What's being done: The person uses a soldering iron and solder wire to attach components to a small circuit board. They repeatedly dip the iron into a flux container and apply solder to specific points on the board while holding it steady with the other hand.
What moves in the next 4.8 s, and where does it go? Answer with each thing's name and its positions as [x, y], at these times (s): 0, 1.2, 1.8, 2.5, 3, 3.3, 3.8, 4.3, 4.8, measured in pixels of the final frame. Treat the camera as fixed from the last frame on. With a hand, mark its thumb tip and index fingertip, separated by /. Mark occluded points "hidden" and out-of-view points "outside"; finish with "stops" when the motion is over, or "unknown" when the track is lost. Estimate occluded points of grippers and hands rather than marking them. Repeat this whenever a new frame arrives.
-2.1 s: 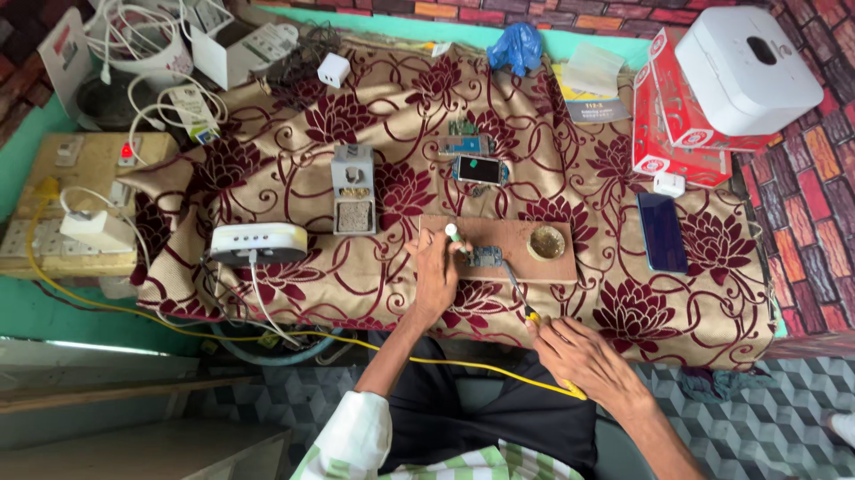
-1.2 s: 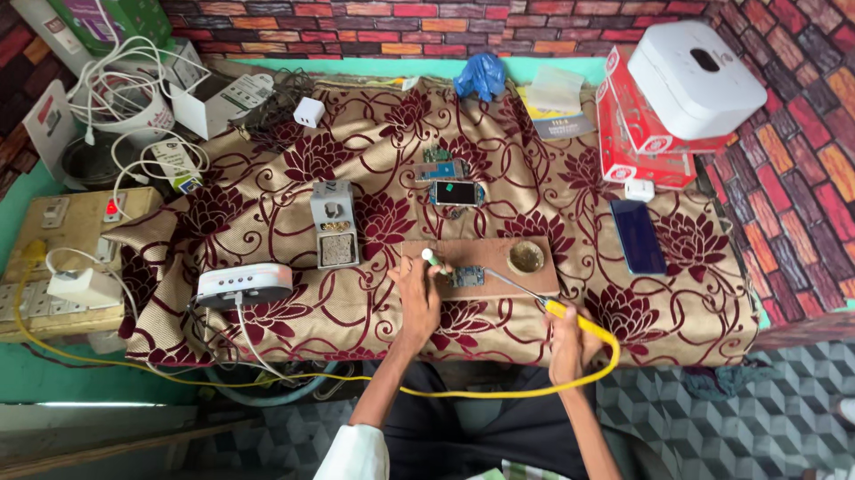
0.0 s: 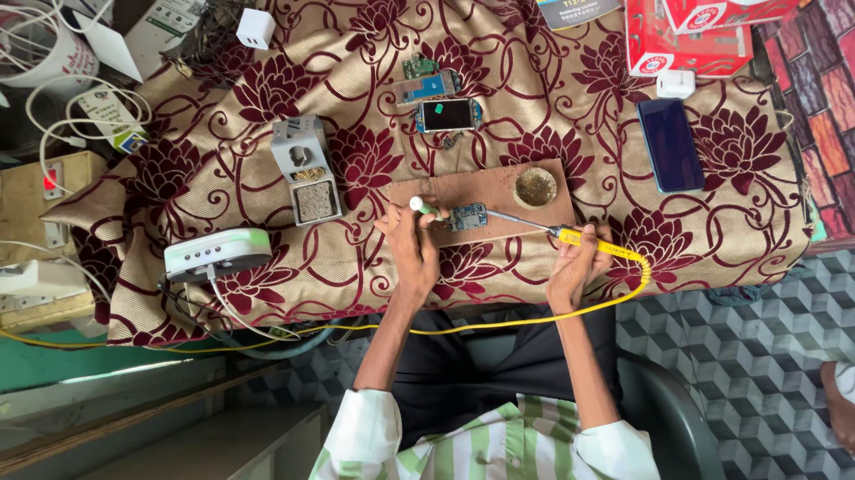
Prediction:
right hand: [589, 229]/[588, 234] [586, 233]/[587, 240] [581, 232]/[579, 238] [582, 232]/[580, 240] [578, 235]/[576, 245] stops

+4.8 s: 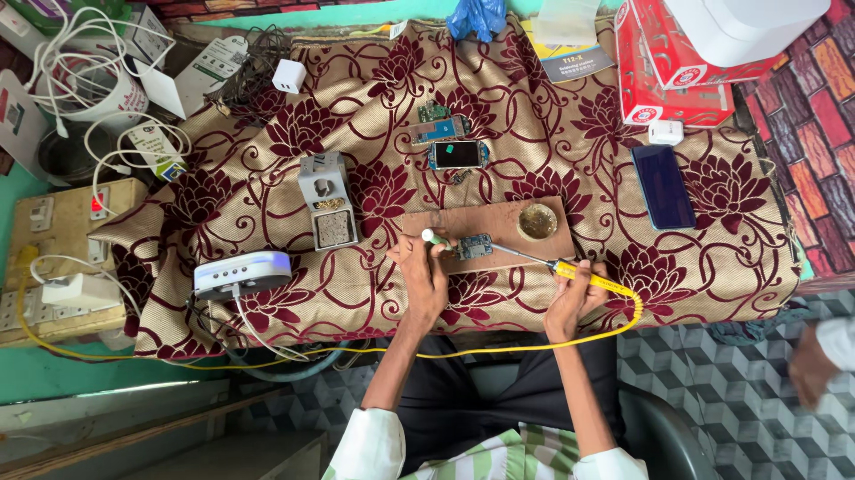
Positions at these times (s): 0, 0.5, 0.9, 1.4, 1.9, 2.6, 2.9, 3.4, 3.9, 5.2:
yellow soldering iron: [564, 269] [571, 269] [589, 269] [595, 271] [595, 272] [597, 271] [597, 273] [597, 274] [635, 270] [589, 252]
green tool with white cap: [436, 239] [427, 237] [430, 242] [417, 233] [445, 218] [425, 227] [415, 231] [432, 212] [425, 220] [431, 233]
left hand: [437, 244]/[444, 241] [434, 242]/[442, 241] [433, 245]/[438, 237] [416, 242]/[421, 240] [440, 224]/[447, 224] [425, 237]/[437, 228] [416, 250]/[420, 229] [432, 235]/[442, 216] [416, 228]/[437, 216] [425, 239]/[439, 226]
right hand: [582, 264]/[579, 277] [590, 261]/[586, 275] [611, 263]/[601, 271] [620, 264]/[602, 277] [622, 266]/[596, 276] [627, 268]/[600, 279] [624, 267]/[598, 282] [623, 267]/[602, 283] [674, 284]/[637, 277] [601, 250]/[597, 262]

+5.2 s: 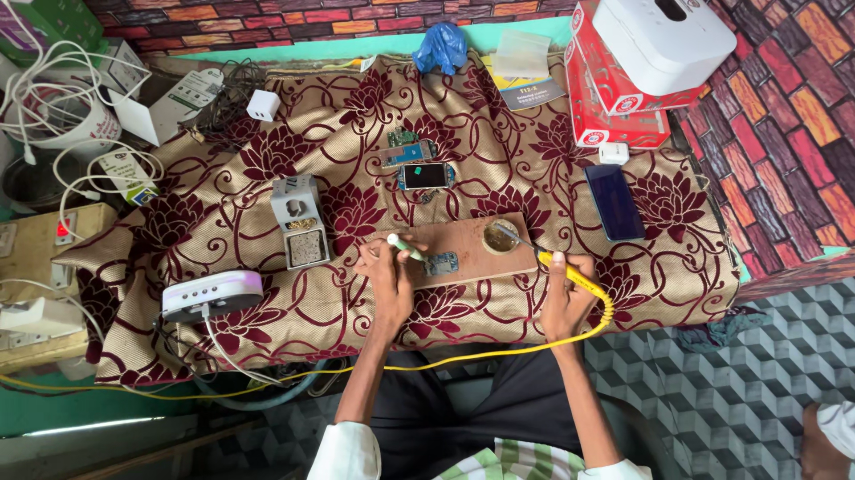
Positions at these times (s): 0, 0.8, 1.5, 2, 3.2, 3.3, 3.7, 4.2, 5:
yellow soldering iron: [548, 260] [539, 258] [549, 266] [563, 269] [540, 276] [545, 275] [540, 275] [531, 269] [530, 273]
right hand: [557, 257]/[556, 269] [547, 256]/[546, 266] [558, 261]/[558, 272] [581, 268]/[574, 280] [563, 271]/[560, 271] [558, 267]/[560, 266] [563, 264]/[556, 272] [556, 256]/[540, 265] [553, 260]/[541, 267]

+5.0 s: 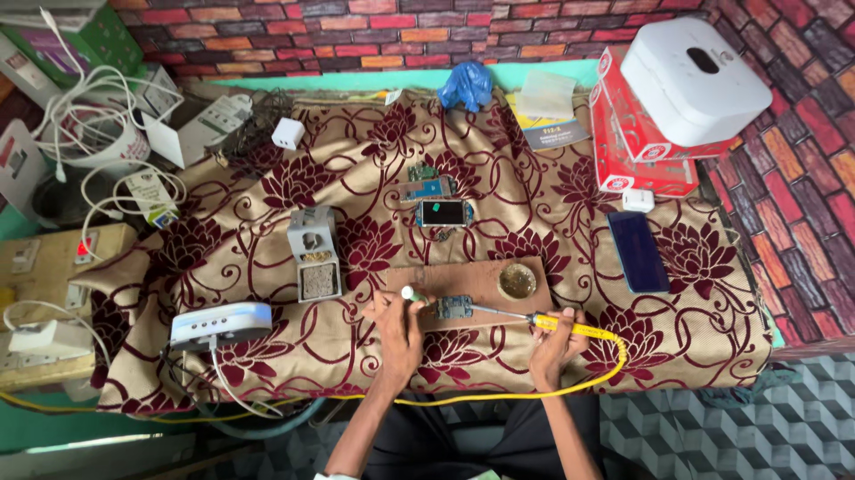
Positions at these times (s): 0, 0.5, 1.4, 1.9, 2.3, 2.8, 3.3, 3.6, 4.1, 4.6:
yellow soldering iron: [544, 323] [544, 320] [522, 308] [541, 290] [533, 294] [517, 300] [523, 294] [525, 304] [499, 342] [517, 346]
green tool with white cap: [414, 296] [413, 295] [412, 300] [419, 291] [418, 290] [413, 289] [421, 286] [418, 291] [422, 277] [423, 278]
small blue circuit board: [454, 307] [454, 307] [454, 307] [454, 307] [454, 307] [454, 307] [454, 307] [454, 307] [454, 307] [464, 287]
right hand: [568, 311]/[555, 317] [567, 307]/[554, 312] [536, 295]/[540, 316] [530, 281]/[534, 292] [519, 278]/[528, 294] [501, 290]/[521, 303] [507, 289]/[527, 295] [511, 293]/[532, 299] [496, 354]/[510, 338] [512, 357]/[526, 347]

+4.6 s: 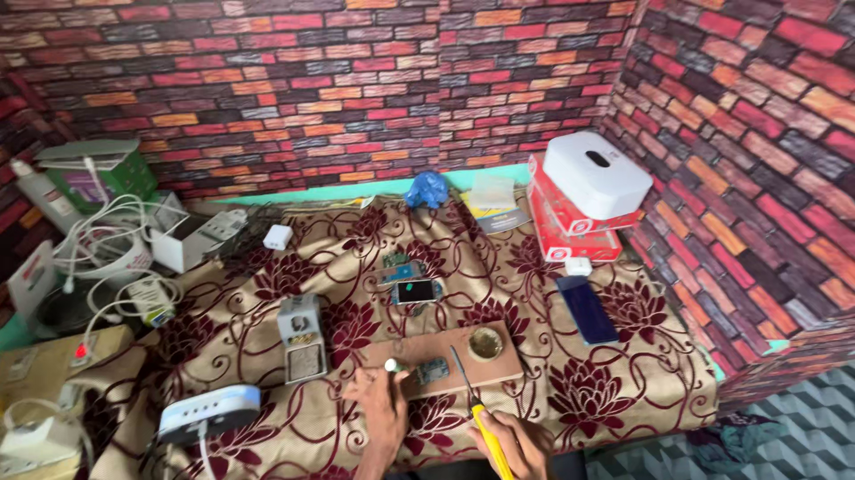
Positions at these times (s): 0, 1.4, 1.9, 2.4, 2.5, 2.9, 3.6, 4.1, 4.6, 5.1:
yellow soldering iron: [480, 413] [533, 360] [515, 379] [526, 380] [541, 384] [531, 387] [517, 386] stops
left hand: [396, 379]/[400, 377] [396, 379]/[402, 377] [396, 387]/[408, 377] [396, 389]/[405, 381] [396, 388]/[402, 381] [393, 396]/[397, 390] [393, 391]/[401, 382] [395, 389]/[403, 381] stops
right hand: [478, 426]/[486, 412] [541, 359]/[541, 363] [518, 371]/[522, 375] [535, 377]/[538, 384] [559, 381]/[554, 390] [550, 371]/[537, 383] [536, 374]/[521, 381] [535, 374]/[521, 383] [541, 374]/[528, 383] [537, 376]/[527, 385]

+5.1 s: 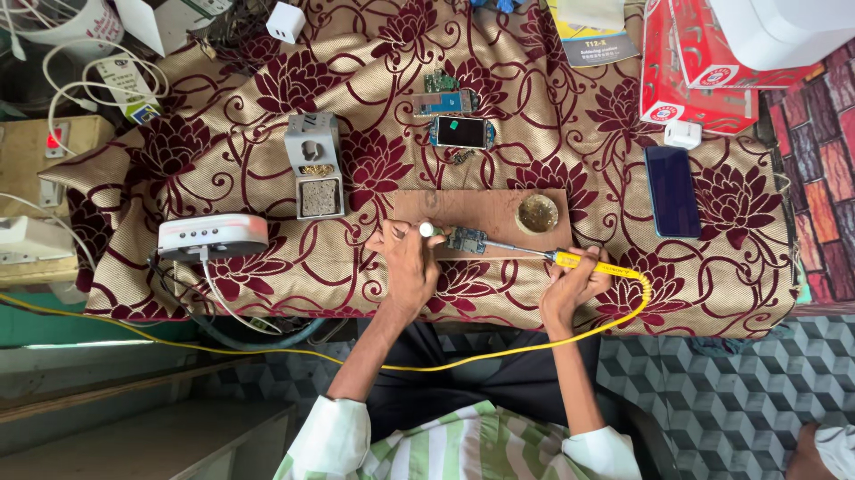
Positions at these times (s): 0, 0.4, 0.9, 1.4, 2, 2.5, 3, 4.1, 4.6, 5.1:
yellow soldering iron: [564, 259] [566, 254] [539, 239] [531, 224] [544, 251] [564, 256] stops
right hand: [592, 248]/[575, 255] [591, 245]/[575, 253] [549, 227]/[554, 249] [509, 214]/[529, 224] [529, 243]/[538, 252] [586, 252]/[582, 261] stops

